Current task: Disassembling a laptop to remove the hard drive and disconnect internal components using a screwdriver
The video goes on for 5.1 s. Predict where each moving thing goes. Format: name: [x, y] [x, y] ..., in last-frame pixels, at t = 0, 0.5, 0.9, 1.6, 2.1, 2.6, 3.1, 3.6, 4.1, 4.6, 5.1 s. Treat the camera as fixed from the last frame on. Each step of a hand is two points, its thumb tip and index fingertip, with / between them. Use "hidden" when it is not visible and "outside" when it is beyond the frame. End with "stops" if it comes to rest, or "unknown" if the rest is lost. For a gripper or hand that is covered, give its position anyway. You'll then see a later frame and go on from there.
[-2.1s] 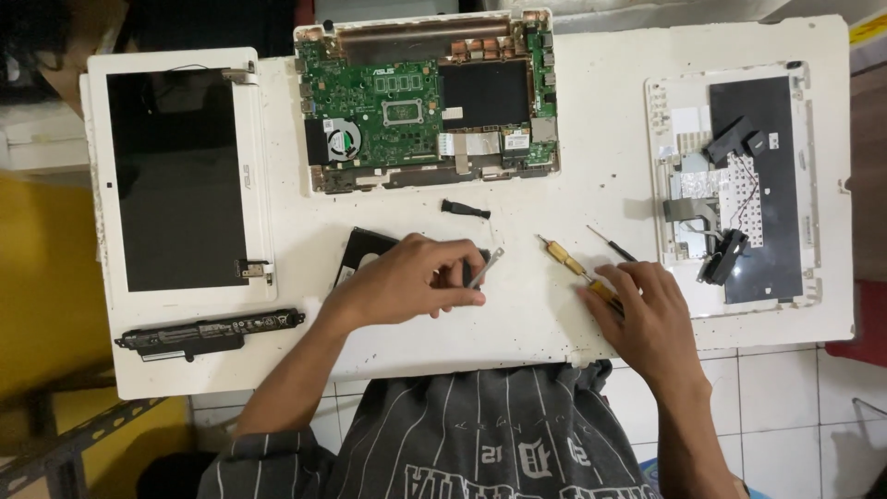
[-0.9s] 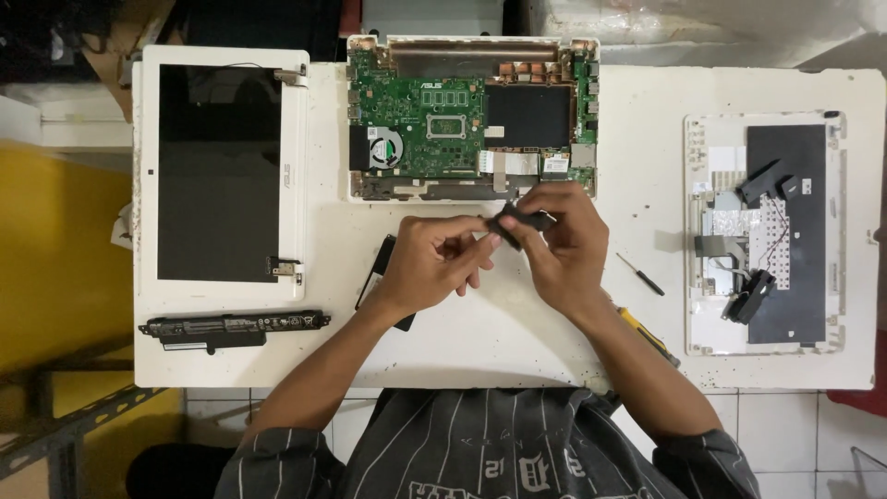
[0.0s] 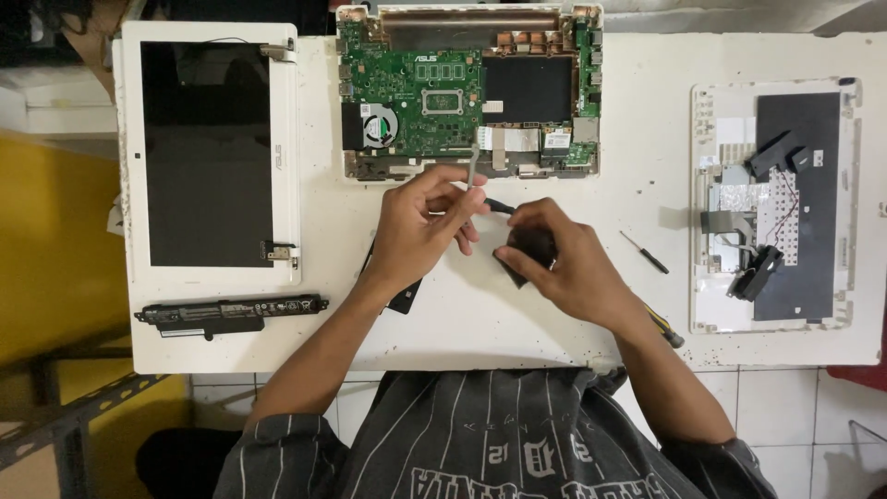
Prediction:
thin silver metal bracket: [471, 177] [497, 188] [492, 218] [507, 229] [519, 235] [520, 230] [502, 218] [496, 223] [511, 235] [507, 245] [513, 260]
black sponge pad: [529, 251] [531, 203] [531, 204] [554, 205] [563, 214] [561, 214] [537, 242] [535, 244] [543, 263] [543, 274] [547, 284]
left hand: [481, 195]/[484, 179] [491, 222]/[496, 181] [500, 233]/[504, 173] [511, 285]/[518, 181] [523, 293]/[526, 188] [526, 286]/[530, 184] [514, 274]/[507, 171] [507, 278]/[497, 176] [517, 298]/[513, 186] [505, 299]/[510, 196] [503, 309]/[517, 212]
right hand: [506, 252]/[515, 224] [500, 196]/[522, 178] [509, 191]/[519, 178] [525, 192]/[532, 183] [535, 196]/[544, 192] [536, 198]/[541, 196] [498, 237]/[508, 229] [500, 246]/[502, 239] [510, 269]/[515, 255] [510, 277]/[515, 271] [511, 303]/[517, 292]

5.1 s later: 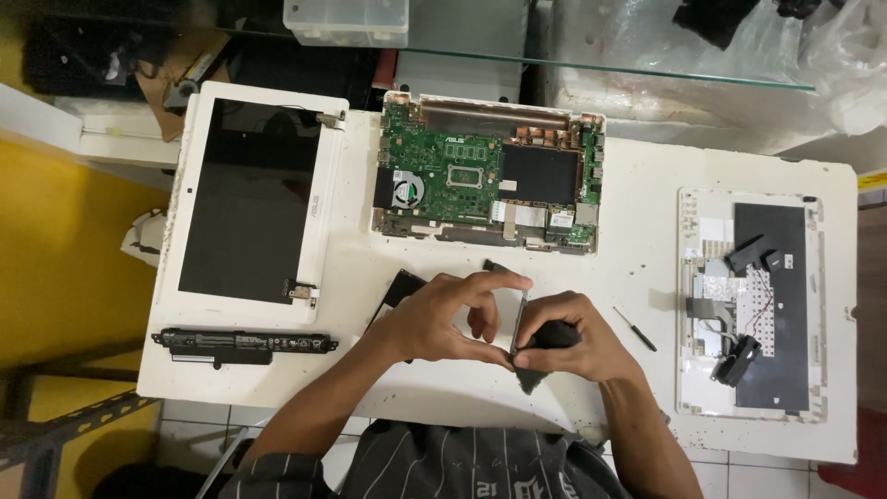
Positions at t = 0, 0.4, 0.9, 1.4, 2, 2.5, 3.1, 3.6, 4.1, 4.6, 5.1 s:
thin silver metal bracket: [518, 323] [514, 322] [501, 304] [496, 290] [497, 287] [494, 281] [497, 281] [493, 280] [494, 280] [487, 269] [489, 270]
black sponge pad: [546, 348] [543, 349] [554, 314] [554, 308] [552, 296] [551, 295] [550, 295] [551, 298] [546, 292] stops
left hand: [505, 366]/[525, 282] [507, 363]/[521, 287] [514, 315]/[498, 279] [508, 296]/[516, 289] [510, 289]/[515, 281] [506, 282]/[513, 274] [505, 282]/[511, 275] [504, 281]/[511, 276] [502, 281]/[509, 275] [497, 274]/[502, 267] [501, 276]/[507, 268]
right hand: [513, 361]/[518, 352] [510, 361]/[514, 353] [532, 306]/[530, 307] [531, 298]/[528, 297] [524, 286]/[528, 282] [527, 283]/[531, 277] [521, 285]/[526, 278] [523, 287]/[525, 279] [520, 282]/[522, 274] stops

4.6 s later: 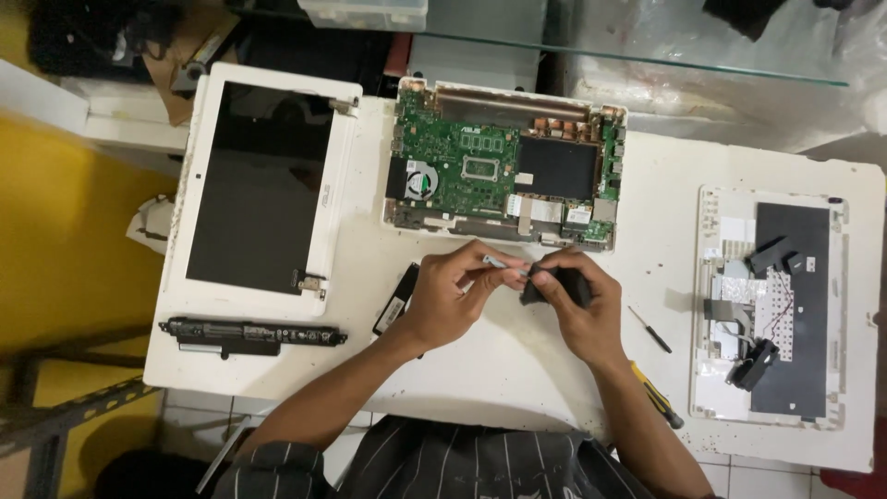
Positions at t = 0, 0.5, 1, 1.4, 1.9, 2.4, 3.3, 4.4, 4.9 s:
black sponge pad: [557, 287] [562, 289] [565, 291] [561, 291] [556, 293] [557, 296] [557, 295] [566, 296] [576, 295]
right hand: [533, 279]/[535, 272] [537, 279]/[538, 274] [539, 278]/[539, 272] [540, 275]/[543, 271] [536, 277]/[540, 273] [536, 279]/[541, 276] [538, 277]/[543, 275] [543, 280]/[546, 272] [549, 281]/[553, 275]

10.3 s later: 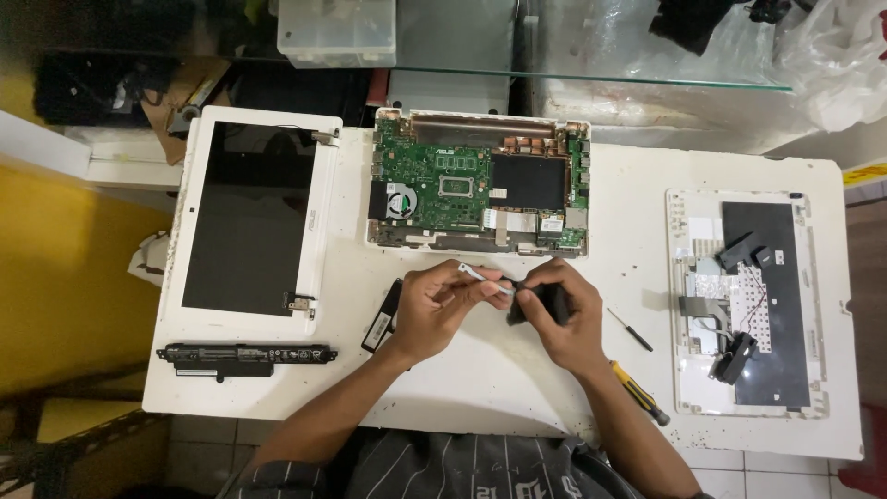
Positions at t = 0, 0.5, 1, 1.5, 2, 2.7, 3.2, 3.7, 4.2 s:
thin silver metal bracket: [486, 280] [482, 280] [483, 275] [481, 273] [496, 280] [507, 296] [508, 303] [505, 302] [510, 318]
black sponge pad: [539, 304] [537, 304] [538, 306] [528, 307] [530, 303] [535, 302] [535, 303] [527, 325] [532, 306]
left hand: [491, 285]/[496, 273] [491, 286]/[495, 273] [495, 282]/[497, 278] [485, 277]/[491, 264] [496, 289]/[490, 248] [510, 326]/[517, 255] [513, 341]/[512, 264] [514, 349]/[512, 266] [517, 356]/[515, 269]
right hand: [520, 289]/[526, 287] [516, 291]/[520, 289] [517, 294]/[521, 289] [504, 299]/[510, 290] [506, 293]/[512, 285] [512, 290]/[516, 287] [508, 297]/[511, 293] [504, 315]/[513, 325] [509, 302]/[509, 315]

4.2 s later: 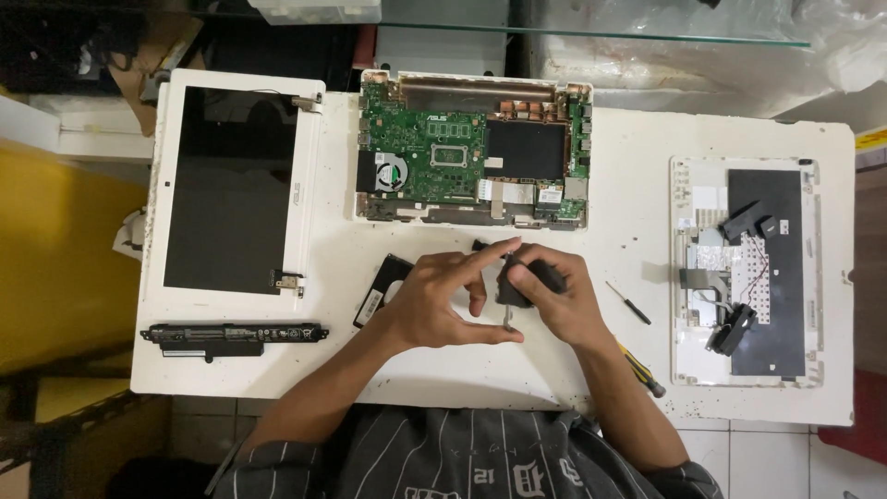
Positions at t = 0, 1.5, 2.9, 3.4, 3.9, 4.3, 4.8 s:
thin silver metal bracket: [507, 294] [506, 278] [499, 280] [502, 282] [504, 278] stops
black sponge pad: [531, 280] [520, 292] [584, 284] [580, 283] [532, 291] [528, 285] [524, 279]
left hand: [515, 333]/[513, 242] [513, 301]/[512, 245] [517, 325]/[496, 231] [518, 325]/[498, 234] [522, 323]/[509, 235] [520, 313]/[507, 234] [512, 297]/[506, 235]
right hand: [507, 276]/[507, 290] [509, 278]/[492, 289] [578, 245]/[559, 264] [576, 237]/[549, 254] [512, 298]/[513, 283] [501, 283]/[505, 291] [499, 265]/[500, 281]

